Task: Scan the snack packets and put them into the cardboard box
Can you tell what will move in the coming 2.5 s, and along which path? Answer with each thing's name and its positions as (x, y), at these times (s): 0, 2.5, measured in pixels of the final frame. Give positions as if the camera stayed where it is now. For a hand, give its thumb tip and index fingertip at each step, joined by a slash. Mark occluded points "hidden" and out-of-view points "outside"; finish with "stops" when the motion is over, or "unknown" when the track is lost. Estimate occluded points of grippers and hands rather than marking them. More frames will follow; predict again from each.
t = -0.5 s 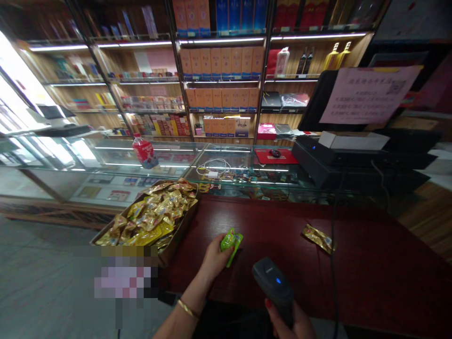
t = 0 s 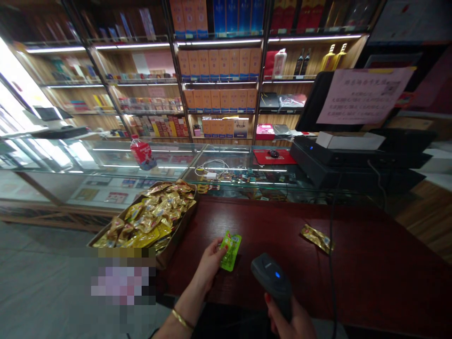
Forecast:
handheld barcode scanner: (273, 279) (263, 283)
right hand: (268, 294)/(270, 306) (261, 297)/(258, 306)

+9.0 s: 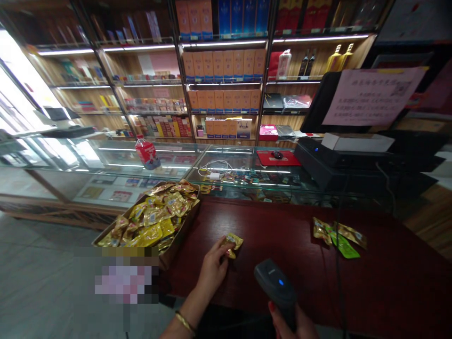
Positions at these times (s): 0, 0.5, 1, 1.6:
left hand: (227, 256)/(235, 246) (225, 252)/(228, 245) (224, 254)/(227, 247) (226, 254)/(228, 252)

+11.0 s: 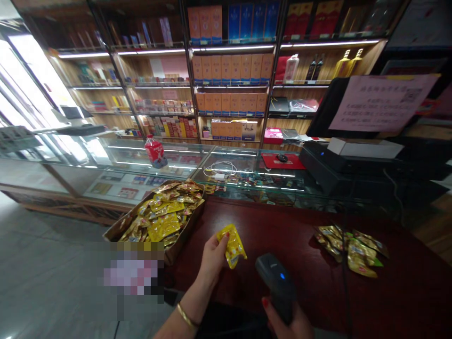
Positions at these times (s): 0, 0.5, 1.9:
handheld barcode scanner: (276, 279) (280, 255) (290, 261)
yellow snack packet: (232, 245) (247, 254) (249, 252)
left hand: (232, 233)/(231, 235) (249, 249)/(251, 252) (249, 245)/(253, 249)
right hand: (265, 294)/(269, 296) (261, 267)/(267, 264) (266, 268)/(268, 266)

